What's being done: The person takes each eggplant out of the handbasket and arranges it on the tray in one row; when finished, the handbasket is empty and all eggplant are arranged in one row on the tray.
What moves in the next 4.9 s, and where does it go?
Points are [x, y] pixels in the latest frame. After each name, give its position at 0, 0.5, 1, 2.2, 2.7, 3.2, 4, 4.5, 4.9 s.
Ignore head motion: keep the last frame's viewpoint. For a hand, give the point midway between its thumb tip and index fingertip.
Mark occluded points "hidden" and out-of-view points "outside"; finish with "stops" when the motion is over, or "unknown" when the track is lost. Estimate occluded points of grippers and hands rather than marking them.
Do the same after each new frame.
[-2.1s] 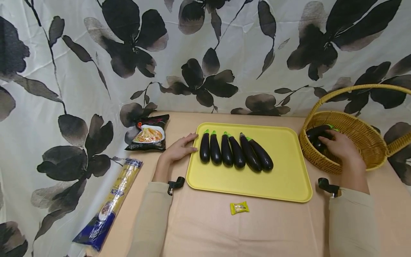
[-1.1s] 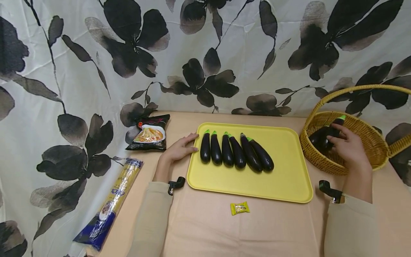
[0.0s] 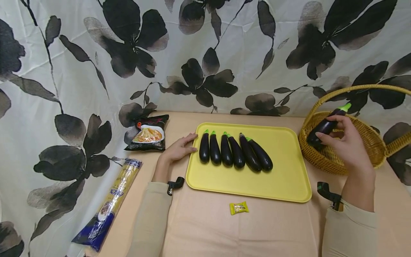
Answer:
dark purple eggplant with green stem: [326, 126] [311, 123] [295, 127] [276, 151] [275, 152] stops
right hand: [322, 127] [310, 125] [294, 129] [271, 152] [271, 153] [271, 154] [272, 153] [271, 152] [283, 137]

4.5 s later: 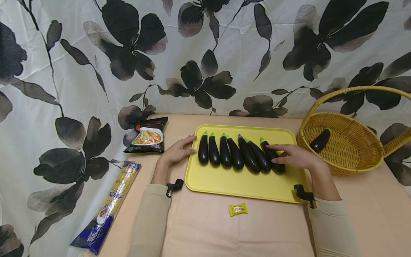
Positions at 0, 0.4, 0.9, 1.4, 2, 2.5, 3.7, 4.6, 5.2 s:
dark purple eggplant with green stem: [320, 141] [320, 141] [320, 141] [320, 141] [320, 141] [320, 141] [321, 140] [330, 129] [329, 128]
right hand: [269, 153] [280, 139] [314, 127] [323, 125] [321, 133] [320, 136] [317, 137] [327, 129] [324, 133]

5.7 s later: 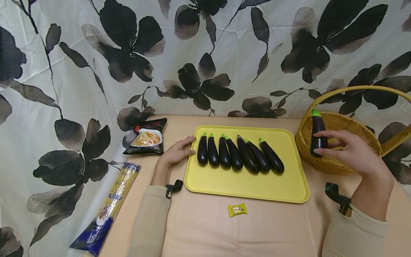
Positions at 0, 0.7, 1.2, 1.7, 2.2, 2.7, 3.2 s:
dark purple eggplant with green stem: [319, 135] [311, 141] [295, 145] [287, 148] [283, 152] [282, 154] hidden
right hand: [316, 143] [311, 151] [296, 155] [288, 158] [284, 160] [283, 163] unknown

